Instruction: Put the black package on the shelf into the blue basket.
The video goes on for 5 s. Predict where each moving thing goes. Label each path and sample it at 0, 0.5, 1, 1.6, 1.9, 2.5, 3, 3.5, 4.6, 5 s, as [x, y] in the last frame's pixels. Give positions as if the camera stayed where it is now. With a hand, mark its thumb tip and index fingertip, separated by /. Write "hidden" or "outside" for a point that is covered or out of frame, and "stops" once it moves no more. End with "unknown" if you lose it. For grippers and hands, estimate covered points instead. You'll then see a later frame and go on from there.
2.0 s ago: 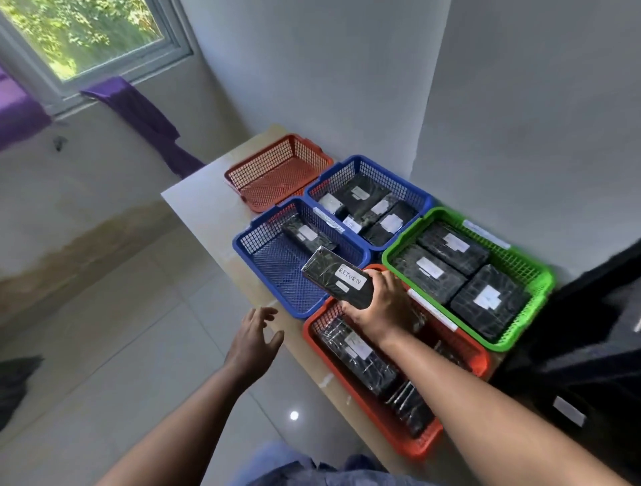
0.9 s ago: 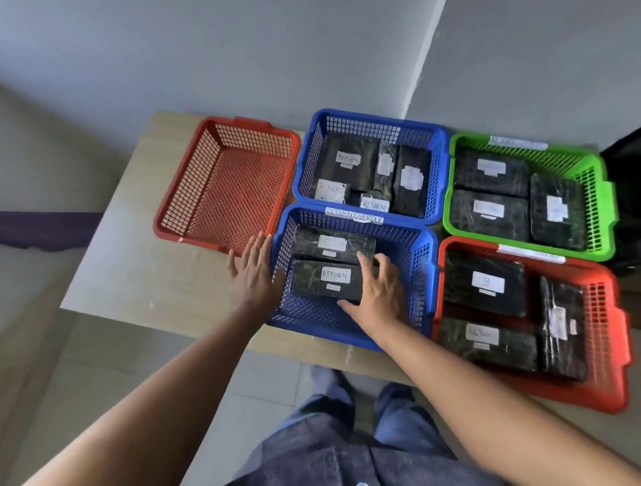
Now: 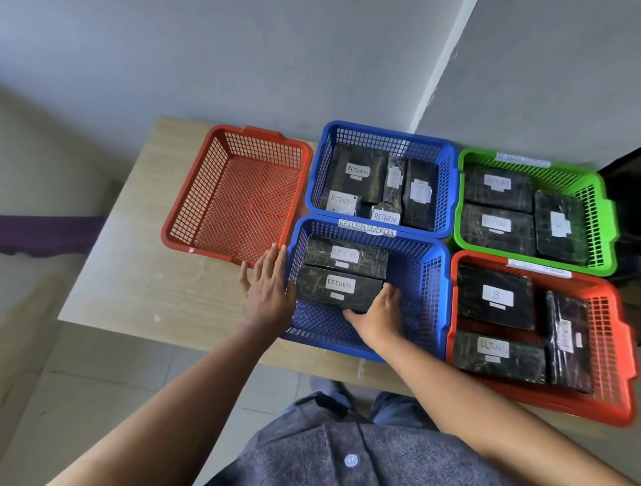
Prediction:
left hand: [292, 278]/[280, 246] [320, 275]/[318, 253] [472, 323]/[481, 310] outside outside outside outside outside outside outside
right hand: [341, 313]/[377, 293] [392, 289]/[415, 265] [575, 322]/[602, 295] outside outside outside outside outside outside outside

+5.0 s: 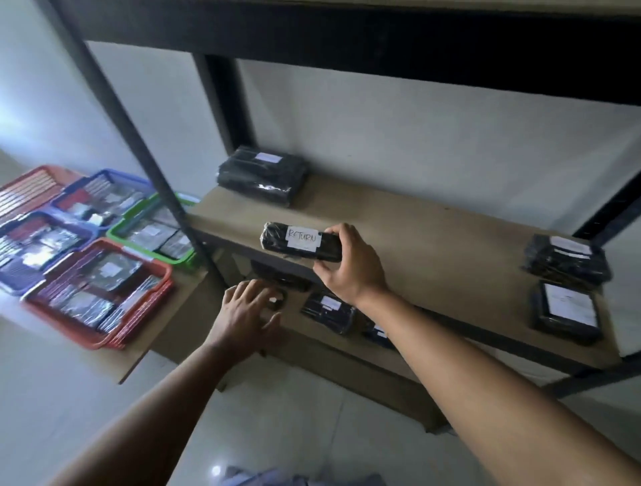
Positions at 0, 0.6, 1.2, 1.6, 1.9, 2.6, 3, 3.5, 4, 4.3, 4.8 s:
narrow black RETURN package: [301, 241] [101, 286] [11, 276] [8, 265] [9, 267] [12, 269] [4, 266] stops
left hand: [280, 316]/[277, 296] [59, 361]/[62, 341] outside outside outside outside outside/[0, 246] outside [25, 260]/[37, 252] [63, 283]/[72, 275] [150, 349]/[162, 346]
right hand: [314, 264]/[328, 238] [103, 307]/[121, 280] [11, 292]/[26, 272] [11, 276]/[24, 260] [12, 279]/[27, 264] [16, 274]/[25, 268] [7, 271]/[31, 265] [13, 262]/[27, 254] [56, 261]/[66, 251] [102, 278]/[123, 261] [199, 326]/[234, 311]

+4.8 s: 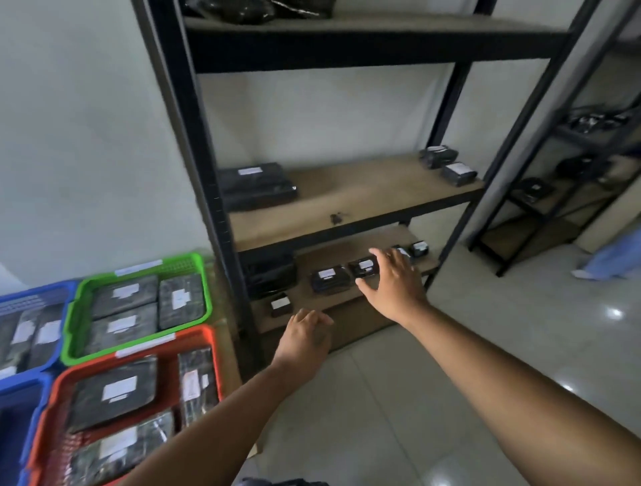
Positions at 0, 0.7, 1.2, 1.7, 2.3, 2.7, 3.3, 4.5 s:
square black box with large label: [459, 173] [459, 173] [458, 171] [458, 174] [474, 161] [446, 169] [370, 215] [120, 387]
left hand: [325, 337]/[331, 326] [409, 227]/[418, 222] [422, 201]/[425, 193] [431, 196]/[427, 191] [432, 197]/[426, 191] [408, 222]/[410, 210] [357, 288]/[359, 289] outside
right hand: [358, 279]/[372, 251] [432, 198]/[448, 183] [447, 181]/[476, 160] [451, 179]/[470, 172] [464, 168]/[488, 158] [439, 177]/[456, 167] [372, 233]/[380, 208] [119, 423]/[140, 366]

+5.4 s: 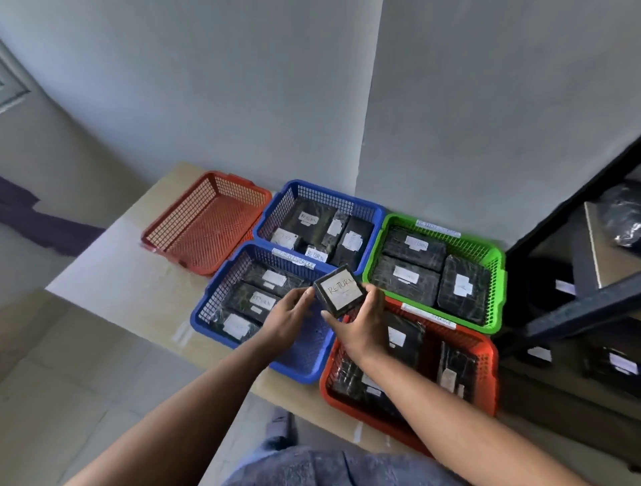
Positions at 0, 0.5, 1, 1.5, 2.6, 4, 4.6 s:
square black box with large label: [340, 291] [312, 290] [322, 303] [322, 302] [317, 299] stops
left hand: [312, 289]/[316, 293] [303, 278]/[298, 274] [317, 287]/[316, 278] [313, 321]/[324, 281] [361, 319]/[368, 318] outside outside
right hand: [323, 313]/[359, 288] [305, 317]/[341, 285] [336, 313]/[356, 293] [338, 313]/[357, 294] [414, 334]/[426, 315] outside outside

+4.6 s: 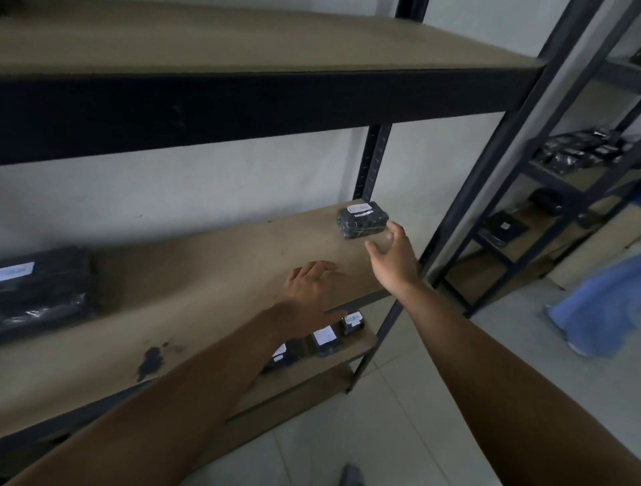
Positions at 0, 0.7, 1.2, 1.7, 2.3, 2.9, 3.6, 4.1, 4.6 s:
small wrapped black RETURN package: [362, 219] [364, 217] [365, 218] [361, 219] [317, 244] outside outside outside outside
left hand: [343, 310]/[345, 275] [364, 299]/[357, 266] [363, 299]/[357, 266] [363, 300]/[358, 265] [316, 338]/[302, 315] outside outside unknown
right hand: [366, 241]/[386, 224] [386, 213]/[377, 220] [387, 222]/[379, 222] [383, 224]/[377, 225] [345, 247]/[337, 251] [57, 480]/[56, 483] outside outside outside

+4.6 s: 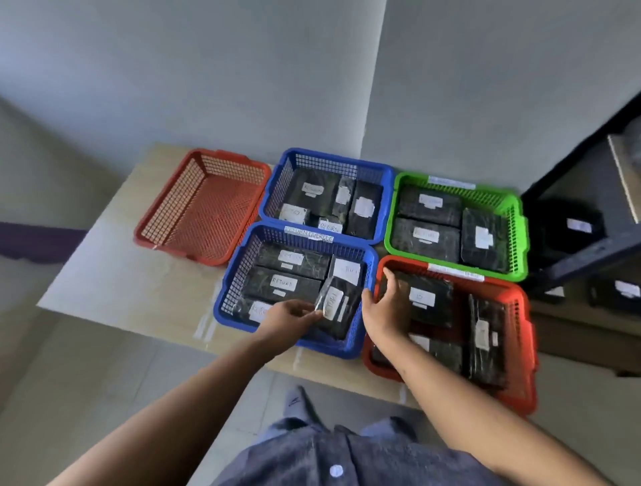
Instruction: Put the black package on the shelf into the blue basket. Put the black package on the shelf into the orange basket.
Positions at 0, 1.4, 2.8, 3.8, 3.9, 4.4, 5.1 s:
left hand: [325, 312]/[315, 312] [313, 319]/[315, 317] outside [529, 332]/[533, 306] [526, 333]/[533, 304] [529, 339]/[532, 304] [533, 332]/[542, 304]
right hand: [366, 291]/[385, 272] [364, 301]/[381, 290] outside [561, 304]/[568, 282] [553, 300]/[561, 278] [554, 308]/[566, 292] [615, 267]/[621, 265]

